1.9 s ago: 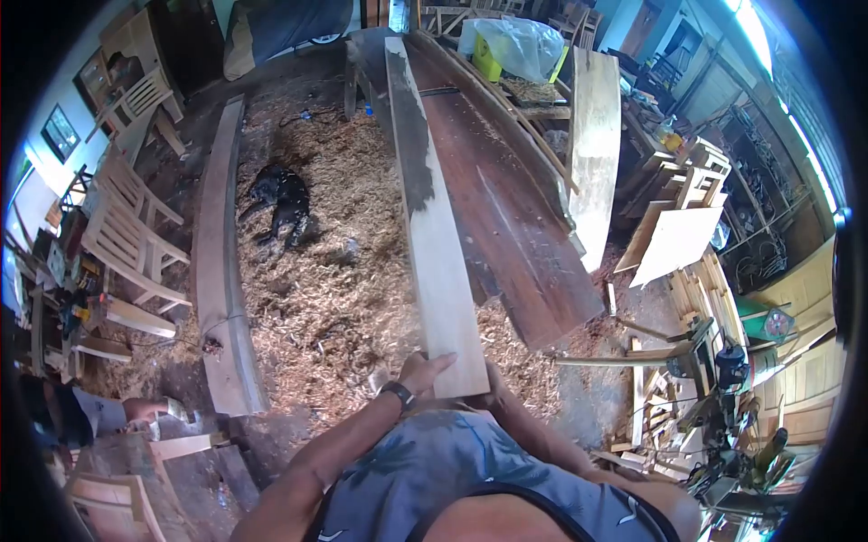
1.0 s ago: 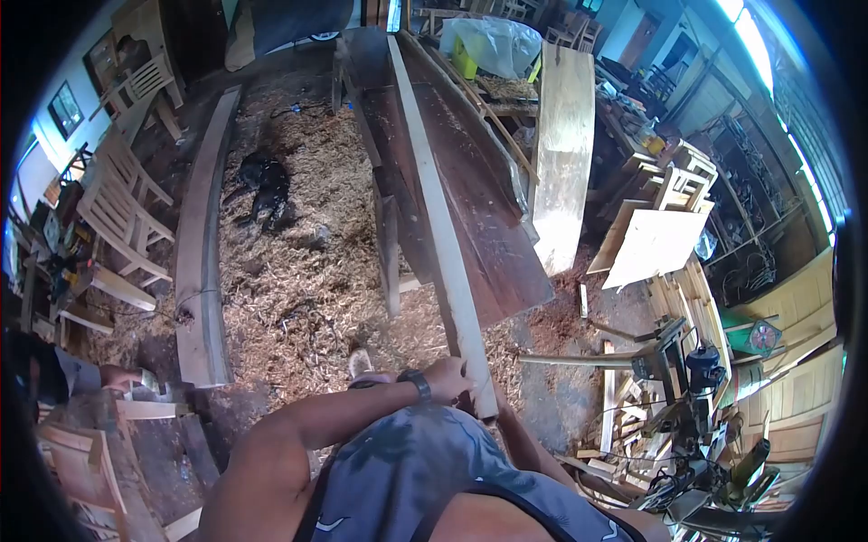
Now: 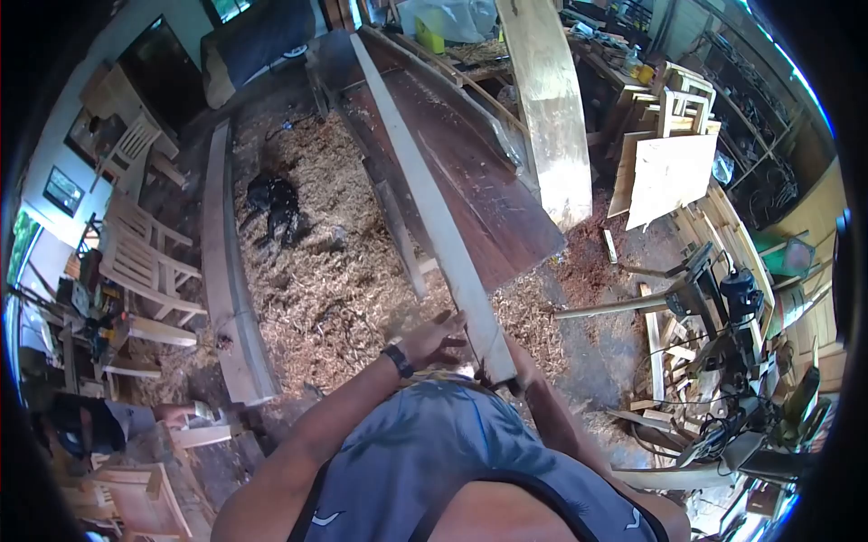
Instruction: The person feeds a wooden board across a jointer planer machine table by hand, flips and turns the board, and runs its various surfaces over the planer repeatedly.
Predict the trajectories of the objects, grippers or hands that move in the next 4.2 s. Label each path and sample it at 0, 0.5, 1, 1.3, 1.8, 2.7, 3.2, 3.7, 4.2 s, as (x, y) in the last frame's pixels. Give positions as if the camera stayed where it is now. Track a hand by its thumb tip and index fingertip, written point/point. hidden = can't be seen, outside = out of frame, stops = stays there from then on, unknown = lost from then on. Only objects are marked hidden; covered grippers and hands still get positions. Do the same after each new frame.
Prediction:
long wooden board: (437, 224) (450, 236) (457, 226) (461, 220) (453, 217) (450, 245) (435, 208) (427, 188) (422, 179)
left hand: (463, 315)/(467, 316) (426, 285)/(492, 330) (408, 252)/(472, 251) (391, 263)/(467, 242) (392, 265)/(466, 257) (465, 339)/(475, 328) (477, 342)/(473, 325) (433, 202)/(406, 204) (426, 151)/(398, 163)
right hand: (495, 333)/(473, 333) (516, 271)/(444, 312) (530, 243)/(457, 290) (530, 243)/(456, 288) (515, 253)/(450, 289) (510, 315)/(468, 332) (513, 335)/(489, 342) (525, 338)/(505, 351) (523, 364)/(540, 370)

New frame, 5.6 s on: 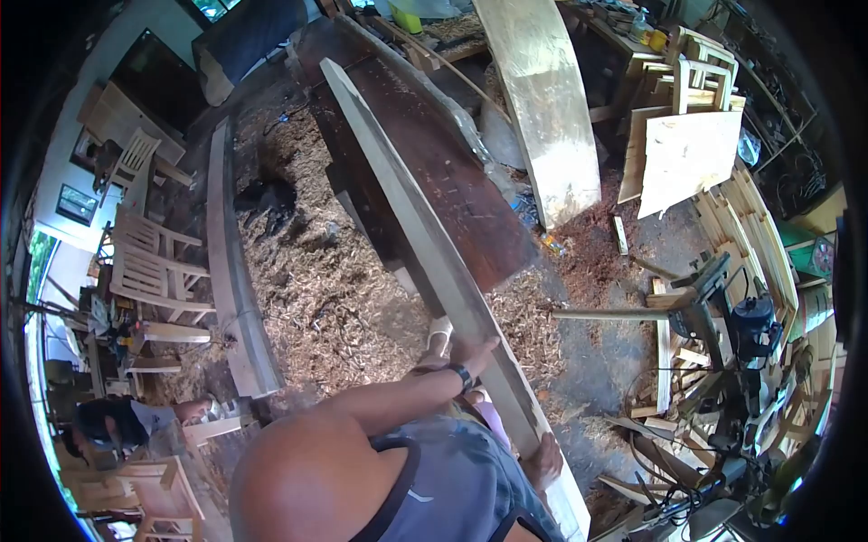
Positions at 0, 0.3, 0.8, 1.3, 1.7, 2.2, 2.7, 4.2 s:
long wooden board: (438, 264) (459, 289) (457, 288) (457, 271) (449, 263) (448, 263) (443, 251) (373, 146)
left hand: (491, 331)/(474, 334) (442, 311)/(468, 324) (458, 307)/(477, 311) (456, 265)/(424, 250) (447, 243)/(412, 227) (445, 239)/(410, 224) (434, 218)/(401, 206) (359, 106)/(341, 104)
right hand: (525, 448)/(547, 434) (563, 491)/(581, 472) (569, 502)/(574, 482) (559, 452)/(560, 455) (553, 440)/(555, 441) (550, 437)/(551, 439) (542, 417)/(546, 420) (482, 315)/(509, 309)

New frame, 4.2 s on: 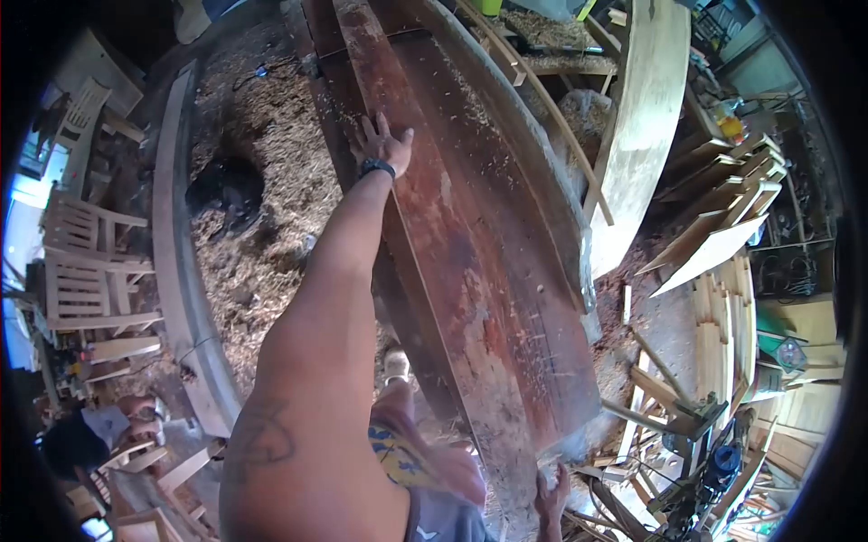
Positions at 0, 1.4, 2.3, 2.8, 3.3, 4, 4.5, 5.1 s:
long wooden board: (434, 230) (405, 172) (370, 83) (361, 70) (356, 32) (355, 25) (315, 5) (280, 14)
left hand: (409, 129)/(375, 112) (408, 120)/(397, 96) (383, 39)/(372, 27) (395, 112)/(389, 96) (365, 33)/(358, 32) (344, 135)/(324, 137) (348, 134)/(324, 133) (237, 97)/(256, 107)
right hand: (538, 475)/(560, 464) (467, 402)/(502, 387) (368, 191)/(380, 159) (365, 181)/(380, 151) (360, 97)/(370, 76) (345, 34)/(359, 20) (304, 31)/(318, 14) (247, 91)/(266, 70)

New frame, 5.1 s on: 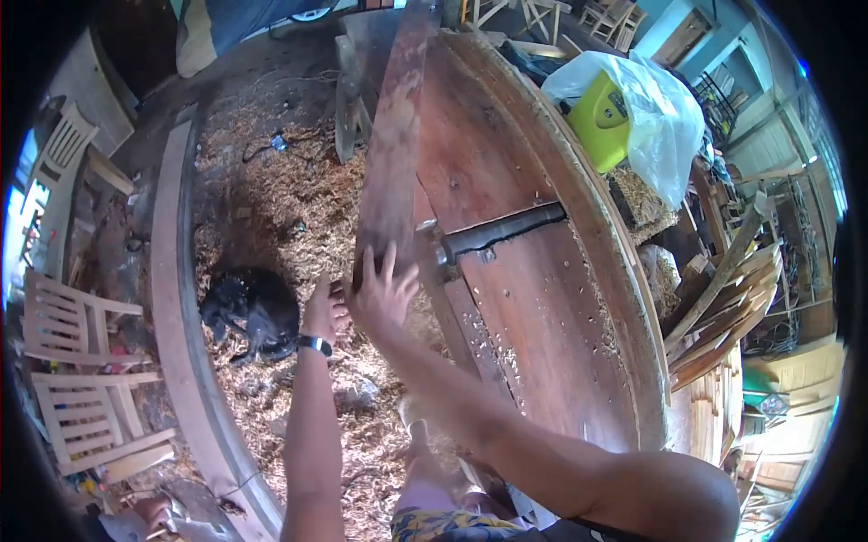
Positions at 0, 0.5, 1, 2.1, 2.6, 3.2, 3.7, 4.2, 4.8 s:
long wooden board: (393, 142) (412, 243) (495, 452) (552, 483) (546, 501) (564, 523) (556, 534) (545, 529) (584, 537)
left hand: (319, 274)/(343, 284) (386, 432)/(392, 422) outside (574, 521)/(535, 504) outside (581, 509)/(556, 504) outside outside (586, 518)/(584, 507)
right hand: (348, 281)/(373, 246) (403, 486)/(414, 447) (518, 533)/(506, 526) outside outside outside outside outside outside

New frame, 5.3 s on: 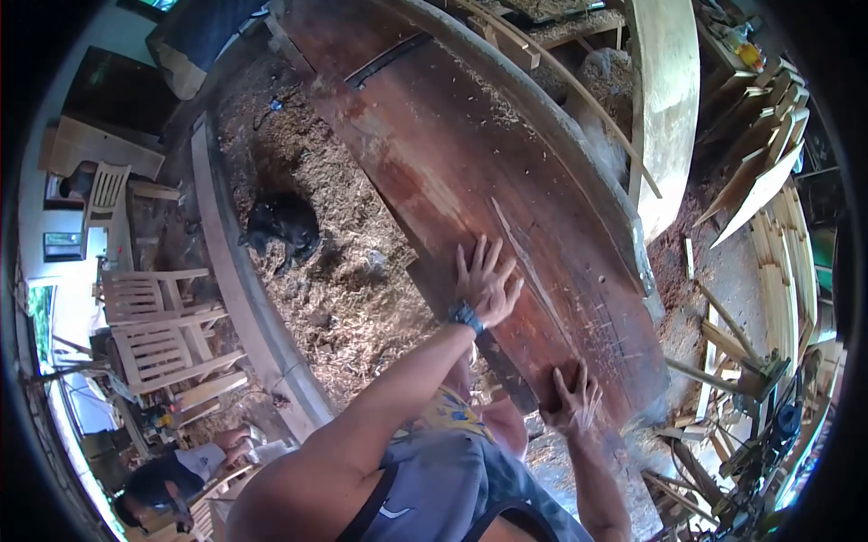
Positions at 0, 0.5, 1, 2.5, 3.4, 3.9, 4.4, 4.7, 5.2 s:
long wooden board: (465, 264) (462, 222) (464, 212) (407, 114) (395, 102) (384, 99) (373, 97) (368, 95) (385, 111)
left hand: (519, 281)/(510, 258) (481, 199)/(450, 169) (472, 188)/(445, 155) (415, 84)/(390, 68) (377, 42)/(364, 37) unknown
right hand: (548, 406)/(556, 369) (522, 355)/(530, 318) (505, 341)/(520, 305) (438, 214)/(442, 184) (385, 134)/(397, 115) unknown

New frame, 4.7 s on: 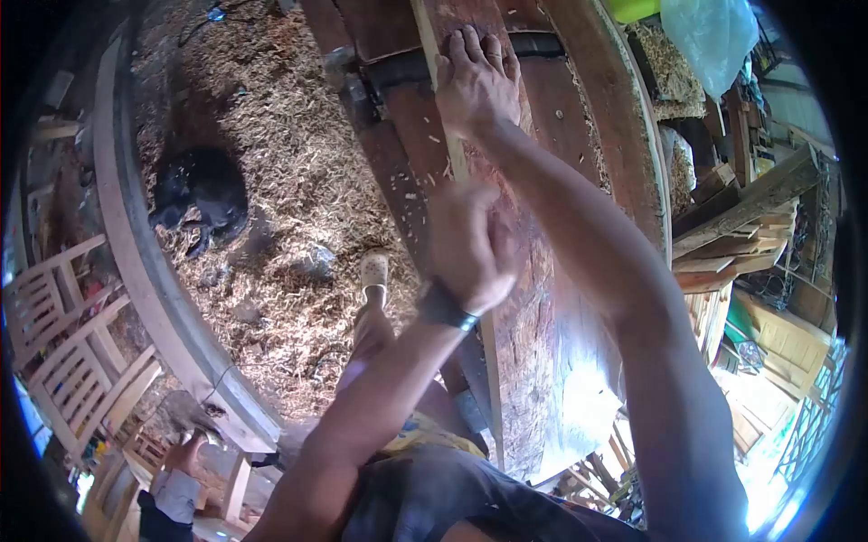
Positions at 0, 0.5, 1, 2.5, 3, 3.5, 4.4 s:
long wooden board: (488, 156) (510, 208) (513, 196) hidden (498, 118) (490, 68) (478, 44)
left hand: (492, 203)/(490, 181) (535, 237)/(517, 193) (526, 214)/(522, 178) unknown
right hand: (440, 59)/(458, 30) (518, 341)/(547, 300) (501, 386)/(518, 352) unknown

